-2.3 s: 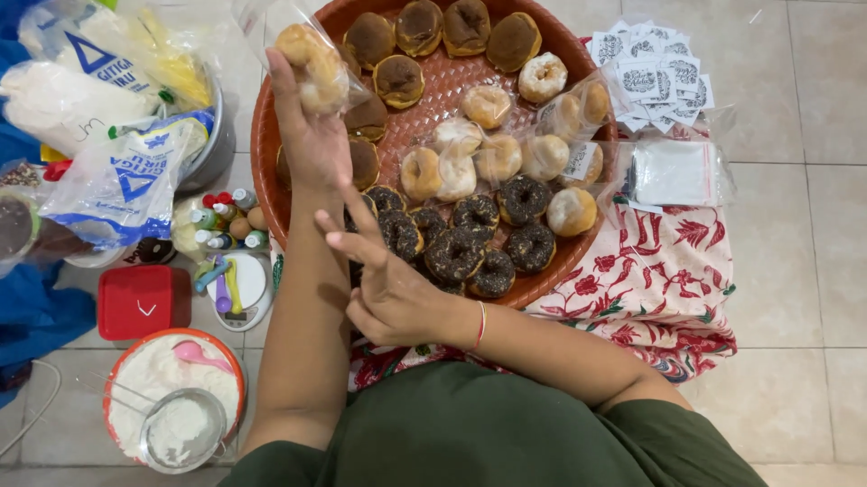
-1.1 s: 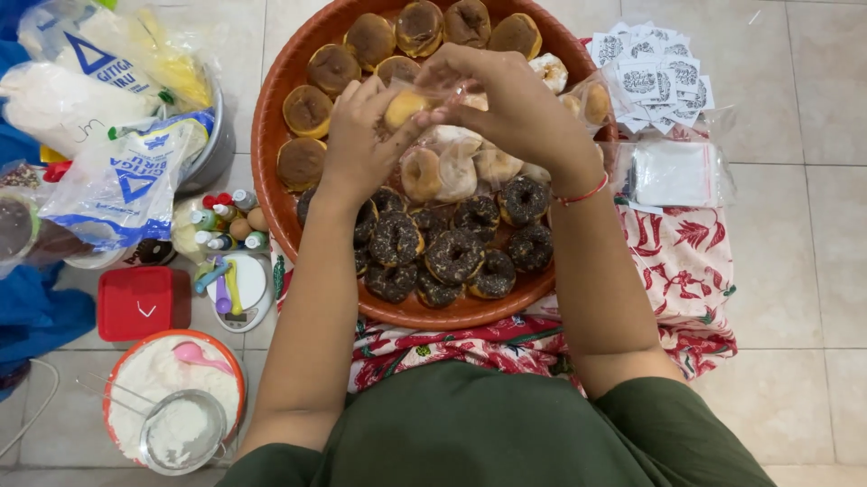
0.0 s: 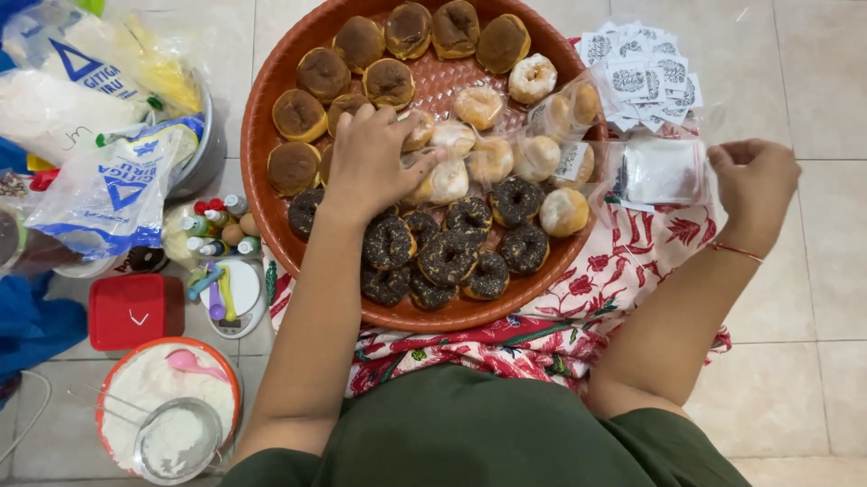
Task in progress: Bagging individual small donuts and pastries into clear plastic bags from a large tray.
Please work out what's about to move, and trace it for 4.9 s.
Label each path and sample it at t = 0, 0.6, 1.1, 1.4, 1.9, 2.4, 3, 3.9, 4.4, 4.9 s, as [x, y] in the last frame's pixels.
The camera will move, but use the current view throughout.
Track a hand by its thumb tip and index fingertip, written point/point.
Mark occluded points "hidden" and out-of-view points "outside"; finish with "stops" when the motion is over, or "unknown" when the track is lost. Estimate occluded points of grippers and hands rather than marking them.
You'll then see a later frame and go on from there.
small clear plastic bag: hidden hidden hidden hidden hidden hidden [667, 157] [660, 167] [652, 152] [415, 120]
left hand: [445, 154]/[419, 115] [451, 150]/[420, 119] [450, 148]/[420, 117] [450, 149]/[420, 118] [449, 150]/[420, 120] [451, 149]/[421, 117] [451, 149]/[422, 118] [451, 150]/[422, 119] [449, 149]/[425, 113] [451, 147]/[451, 102]
right hand: [717, 156]/[724, 155] [700, 160]/[705, 164] [729, 148]/[729, 138] [738, 147]/[748, 124] [819, 117]/[807, 113] [750, 122]/[769, 108] [618, 202]/[646, 170] [641, 189]/[650, 171] [699, 125]/[731, 109] [458, 92]/[469, 78]

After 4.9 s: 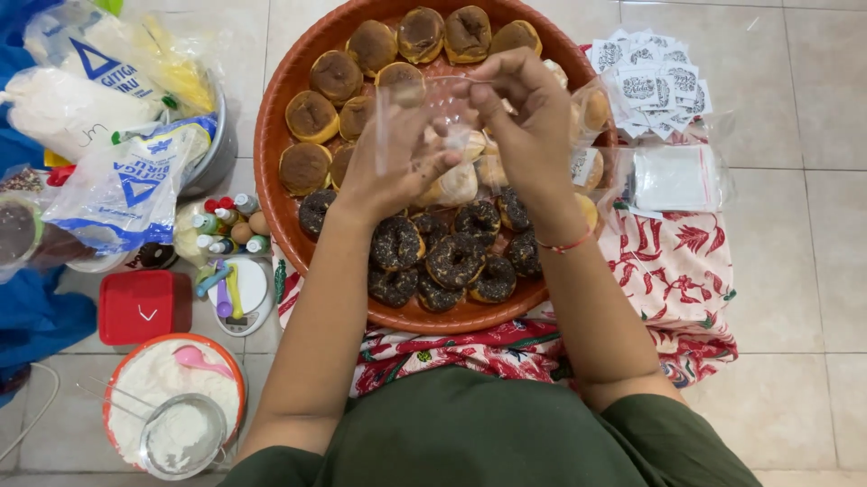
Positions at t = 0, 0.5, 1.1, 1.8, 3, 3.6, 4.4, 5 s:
small clear plastic bag: [423, 119] [419, 93] [430, 106] [433, 100] [431, 99] [428, 118] [438, 119] [439, 72]
left hand: [458, 146]/[458, 102] [421, 114]/[424, 143] [426, 117]/[424, 156] [433, 121]/[424, 155] [430, 121]/[422, 142] [421, 142]/[414, 147] [424, 114]/[407, 130] [409, 105]/[398, 133]
right hand: [466, 92]/[476, 78] [448, 106]/[454, 81] [446, 106]/[452, 99] [441, 117]/[446, 107] [615, 94]/[639, 79] [437, 106]/[438, 111] [466, 94]/[462, 84] [474, 91]/[496, 73]

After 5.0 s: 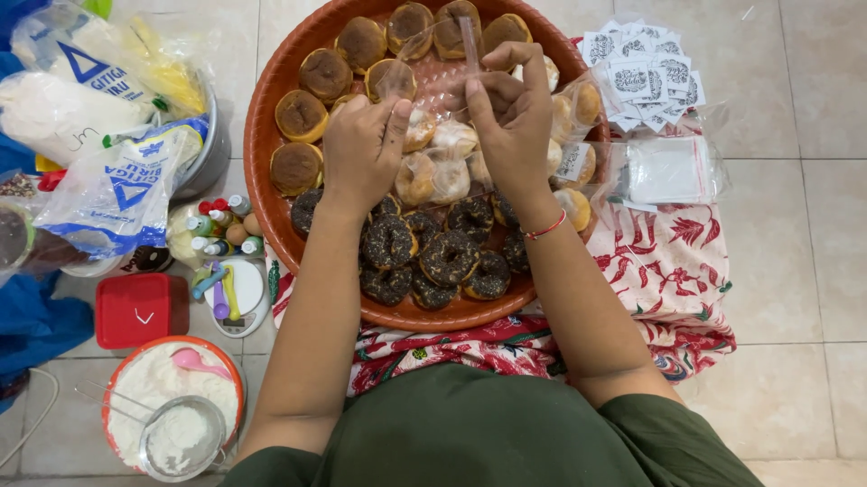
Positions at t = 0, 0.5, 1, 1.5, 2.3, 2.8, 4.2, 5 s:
small clear plastic bag: [433, 68] [434, 87] [391, 52] [317, 44] [315, 45] [400, 54] [415, 67] [426, 66]
left hand: [404, 102]/[394, 130] [406, 108]/[381, 149] [357, 86]/[372, 131] [310, 73]/[338, 113] [305, 71]/[334, 114] [383, 88]/[377, 134] [385, 91]/[374, 140] [393, 84]/[371, 120]
right hand: [468, 86]/[490, 67] [462, 88]/[465, 70] [466, 77]/[477, 62] [387, 286]/[361, 274] [377, 263]/[385, 246] [451, 62]/[457, 43] [432, 81]/[434, 74] [430, 88]/[419, 68]

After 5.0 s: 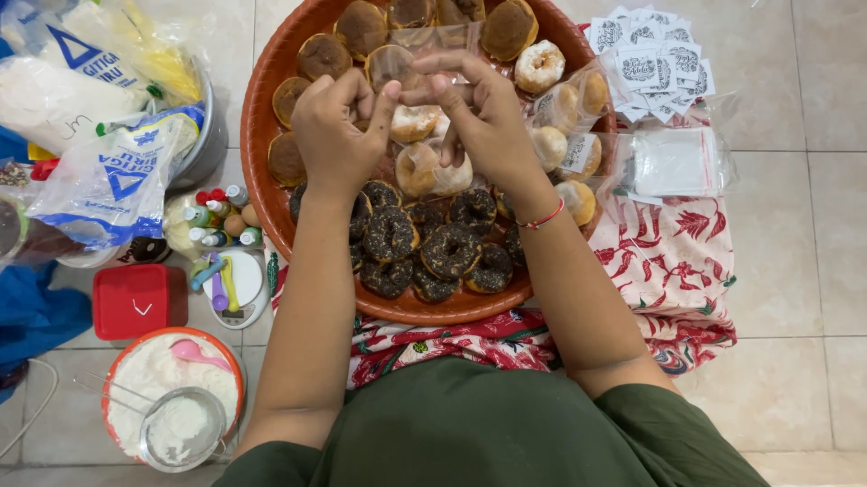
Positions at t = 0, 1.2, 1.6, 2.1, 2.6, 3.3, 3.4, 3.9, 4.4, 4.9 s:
small clear plastic bag: [427, 65] [449, 91] [443, 93] [441, 92] [441, 93] [439, 100] [439, 100] [435, 104] [437, 103] [428, 106]
white powdered donut: [539, 66] [539, 66] [538, 75] [541, 67] [495, 53] [479, 65] [479, 66] [473, 83] [485, 86] [481, 105]
left hand: [393, 83]/[371, 119] [413, 91]/[403, 88] [411, 94]/[404, 92] [410, 95]/[402, 87] [406, 97]/[402, 89] [403, 102]/[405, 98] [402, 105]/[406, 102] [403, 105]/[400, 106] [403, 104]/[405, 98] [405, 99]/[405, 92]
right hand: [431, 87]/[420, 66] [554, 51]/[565, 6] [549, 98]/[555, 42] [546, 94]/[563, 39] [502, 96]/[514, 22] [490, 108]/[492, 31] [492, 105]/[489, 32] [490, 117]/[475, 49] [496, 126]/[486, 53] [494, 140]/[489, 81]

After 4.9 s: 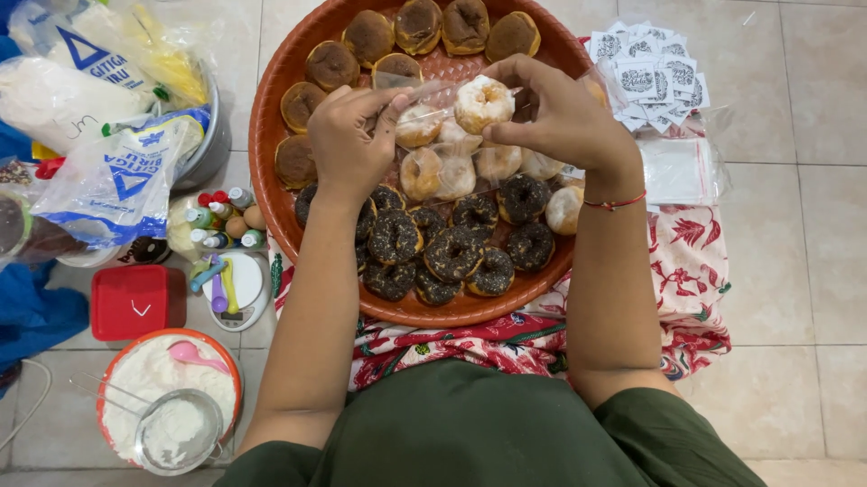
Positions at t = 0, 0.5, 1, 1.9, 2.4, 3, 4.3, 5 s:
small clear plastic bag: [428, 106] [426, 104] [425, 98] [425, 105] [423, 103] [424, 102] [412, 93] [413, 95]
white powdered donut: [484, 104] [481, 101] [481, 93] [480, 95] [476, 91] [470, 80] [458, 91] [459, 89]
left hand: [406, 98]/[405, 91] [407, 94]/[407, 91] [413, 98]/[415, 93] [415, 108]/[417, 100] [415, 106]/[415, 98] [416, 100]/[416, 92] [413, 97]/[410, 86] [375, 78]/[384, 99]
right hand: [494, 141]/[489, 82] [496, 141]/[477, 77] [493, 133]/[477, 67] [487, 139]/[471, 61] [481, 136]/[470, 54] [462, 126]/[473, 37] [464, 130]/[460, 51] [467, 130]/[468, 41]

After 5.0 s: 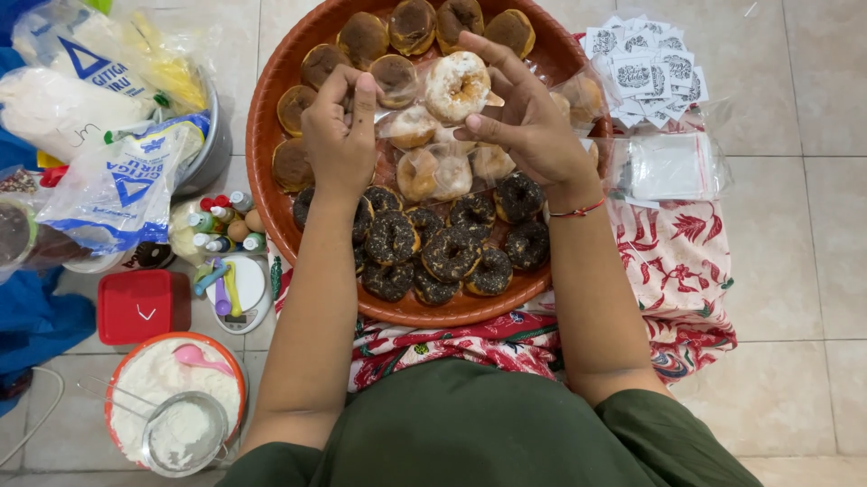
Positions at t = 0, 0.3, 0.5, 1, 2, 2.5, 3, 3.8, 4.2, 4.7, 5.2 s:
small clear plastic bag: [410, 95] [406, 96] [405, 96] [405, 96] [406, 97] [404, 98] [404, 96] [410, 87] [410, 87] [405, 80] [406, 63]
white powdered donut: [457, 88] [452, 94] [448, 93] [449, 94] [444, 108] [438, 114] [435, 112] [437, 115] [435, 115] [433, 103] [425, 94]
left hand: [372, 78]/[381, 99] [360, 76]/[377, 95] [359, 77]/[375, 95] [363, 76]/[378, 97] [363, 77]/[377, 97] [366, 76]/[380, 96] [361, 79]/[375, 98] [390, 95]/[402, 141] [388, 96]/[419, 117] [444, 150]/[435, 122] [416, 135]/[421, 103]
right hand: [465, 128]/[464, 39] [460, 137]/[460, 54] [460, 130]/[458, 49] [461, 136]/[474, 65] [480, 111]/[456, 73] [469, 121]/[446, 60] [460, 133]/[438, 68] [454, 156]/[440, 76] [449, 156]/[445, 72] [445, 146]/[442, 65] [438, 142]/[448, 68]

